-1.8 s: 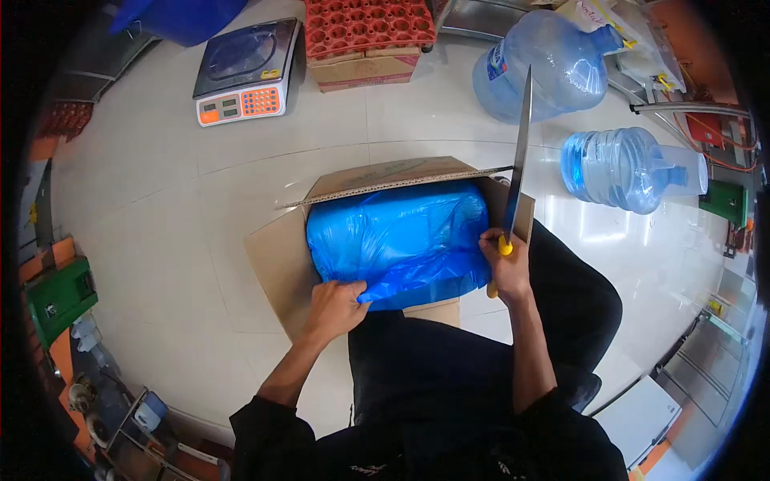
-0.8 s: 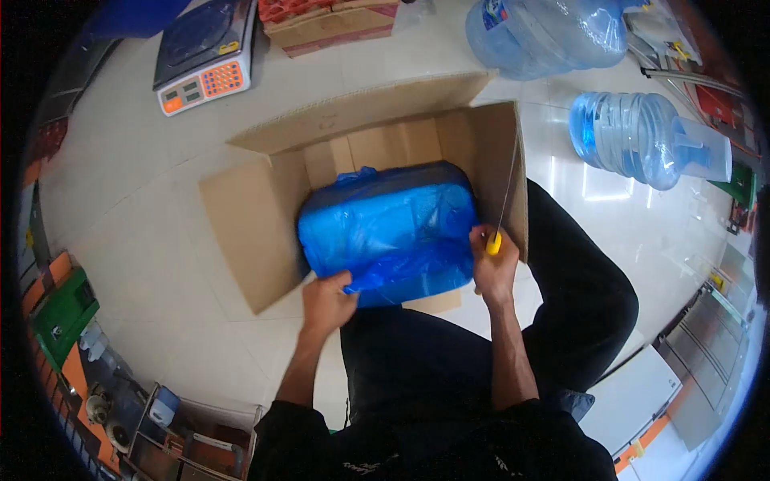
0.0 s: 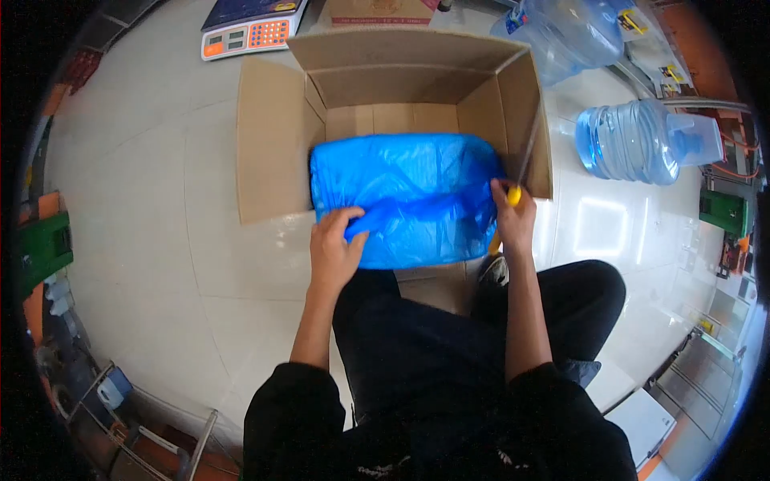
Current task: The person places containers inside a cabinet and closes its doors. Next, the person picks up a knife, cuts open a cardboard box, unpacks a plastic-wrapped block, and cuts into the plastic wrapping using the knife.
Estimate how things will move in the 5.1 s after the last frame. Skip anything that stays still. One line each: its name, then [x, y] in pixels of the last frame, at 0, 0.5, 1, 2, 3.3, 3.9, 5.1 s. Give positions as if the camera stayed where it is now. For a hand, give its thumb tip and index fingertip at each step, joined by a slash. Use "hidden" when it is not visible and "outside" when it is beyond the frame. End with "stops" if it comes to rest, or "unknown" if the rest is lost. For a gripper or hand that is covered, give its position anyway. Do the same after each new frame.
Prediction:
yellow-handled knife: [522, 168] [509, 188] [490, 186] [475, 92] [497, 151] stops
block wrapped in blue plastic: [407, 200] [415, 223] [414, 231] [405, 223] [400, 216] [411, 280] [402, 295]
left hand: [365, 234]/[358, 216] [368, 230]/[358, 212] [364, 230]/[357, 214] [410, 235]/[417, 221] [400, 267]/[396, 241] [355, 334]/[354, 320] [390, 336]/[392, 311]
right hand: [493, 184]/[493, 191] [486, 207]/[494, 207] [504, 236]/[521, 226] [489, 90]/[475, 72] [423, 189]/[437, 148] [449, 323]/[446, 306] [393, 248]/[392, 234]

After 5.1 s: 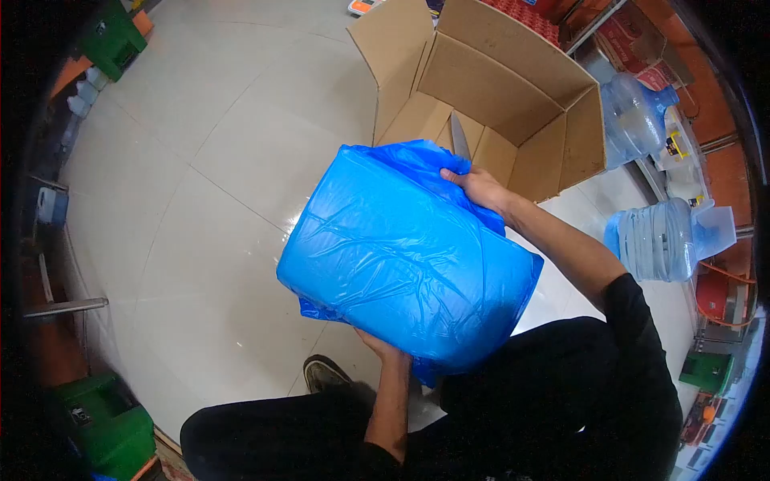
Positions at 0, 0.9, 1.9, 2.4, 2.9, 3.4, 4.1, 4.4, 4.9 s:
yellow-handled knife: [460, 139] [464, 167] [492, 158] [513, 151] [506, 157] [558, 197] [700, 119] [673, 68] [669, 59]
block wrapped in blue plastic: [403, 259] [401, 259] [410, 253] [448, 240] [434, 217] [477, 191] [585, 54] [557, 34] [553, 23]
left hand: [351, 320]/[368, 295] [362, 316]/[378, 300] [319, 322]/[328, 304] [399, 162]/[366, 122] [391, 165]/[390, 155] [432, 165]/[402, 182] outside outside outside
right hand: [440, 164]/[435, 174] [445, 199]/[467, 201] [478, 178]/[477, 193] [511, 211]/[510, 204] [499, 219]/[506, 215] [574, 266]/[569, 281] unknown

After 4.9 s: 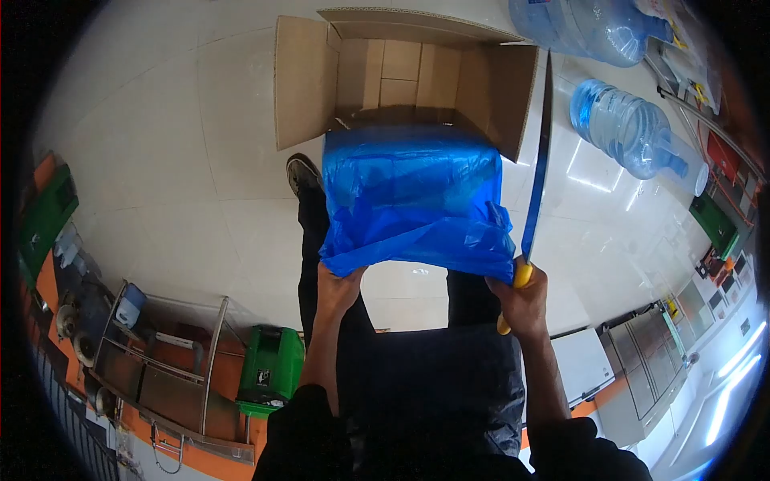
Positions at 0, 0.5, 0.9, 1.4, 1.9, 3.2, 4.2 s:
yellow-handled knife: [537, 198] [553, 190] [496, 158] [446, 120] [522, 87] [532, 167] [515, 195]
block wrapped in blue plastic: [413, 198] [427, 177] [429, 156] [415, 150] [447, 153] [412, 148] [405, 193]
left hand: [370, 254]/[363, 240] [388, 219]/[383, 209] [386, 167]/[379, 161] [378, 197]/[367, 188] [469, 168]/[471, 125] [349, 219]/[358, 173] [318, 267]/[335, 244]
right hand: [491, 275]/[499, 275] [500, 252]/[505, 249] [474, 208]/[481, 205] [447, 190]/[458, 181] [510, 108]/[531, 103] [509, 204]/[515, 209] [490, 224]/[501, 221]

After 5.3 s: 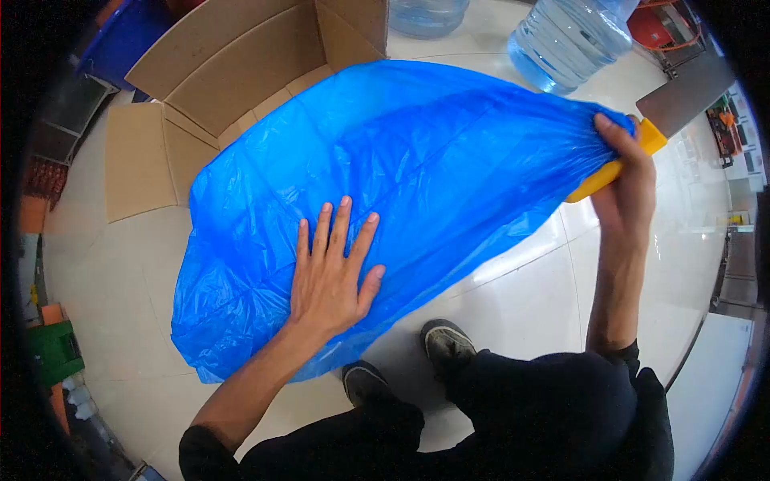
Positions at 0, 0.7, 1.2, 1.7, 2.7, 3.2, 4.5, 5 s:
yellow-handled knife: [656, 126] [562, 101] [491, 90] [470, 106] [497, 115] [400, 131] [311, 126] [279, 157]
block wrapped in blue plastic: [367, 192] [342, 201] [341, 204] [332, 204] [325, 189] [331, 198] stops
left hand: [375, 270]/[369, 217] [368, 261]/[375, 224] [250, 285]/[217, 262] [278, 304]/[215, 274] [376, 275]/[385, 245] [326, 221]/[312, 185] [242, 187]/[216, 165] [240, 188]/[215, 166]
right hand: [603, 125]/[610, 122] [540, 140]/[554, 158] [468, 123]/[478, 146] [451, 133]/[459, 154] [456, 164]/[463, 180] [387, 193]/[393, 202] [333, 166]/[374, 173] [286, 173]/[279, 133]

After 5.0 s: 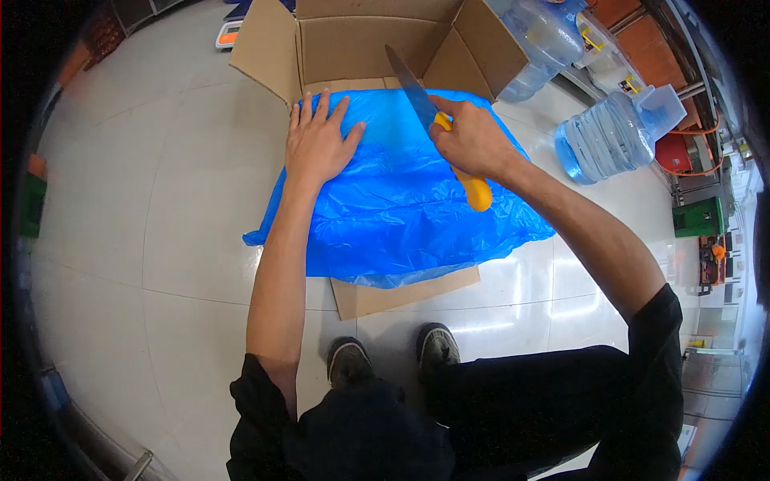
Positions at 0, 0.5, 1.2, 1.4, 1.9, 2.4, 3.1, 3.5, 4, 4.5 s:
yellow-handled knife: [433, 118] [429, 118] [423, 112] [422, 111] [416, 105] [444, 187] [440, 204] [437, 213] [437, 234] [419, 247]
right hand: [441, 130]/[436, 103] [437, 134]/[434, 107] [430, 128]/[431, 102] [429, 127]/[430, 102] [411, 105]/[424, 108] [451, 206]/[450, 174] [447, 248]/[452, 211] [440, 265]/[448, 229] [439, 256]/[441, 271] [421, 260]/[418, 273]

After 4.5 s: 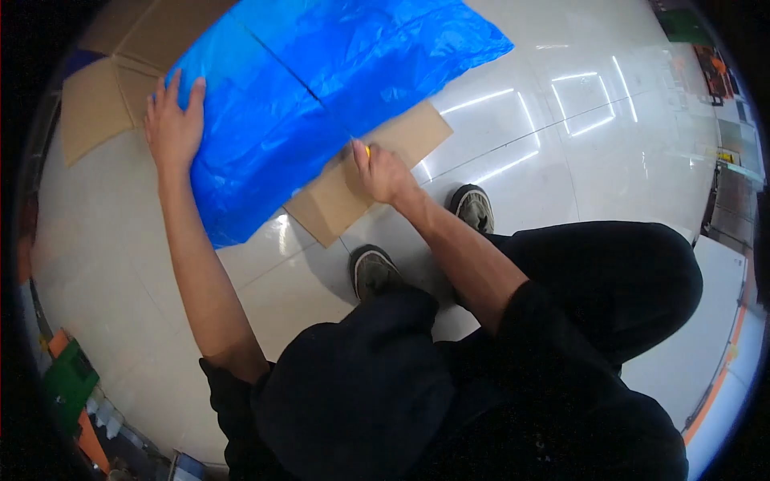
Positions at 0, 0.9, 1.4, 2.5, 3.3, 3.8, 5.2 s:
yellow-handled knife: [349, 136] [363, 156] [349, 155] [375, 160] [544, 192] outside outside
left hand: [201, 82]/[175, 69] [203, 87]/[181, 74] [200, 85]/[179, 74] [202, 90]/[182, 76] [200, 93]/[182, 73] [246, 56]/[215, 38] [114, 52]/[141, 60]
right hand: [354, 149]/[368, 160] [364, 158]/[376, 173] [347, 140]/[357, 146] [397, 191]/[398, 170] [627, 252]/[634, 281] outside outside

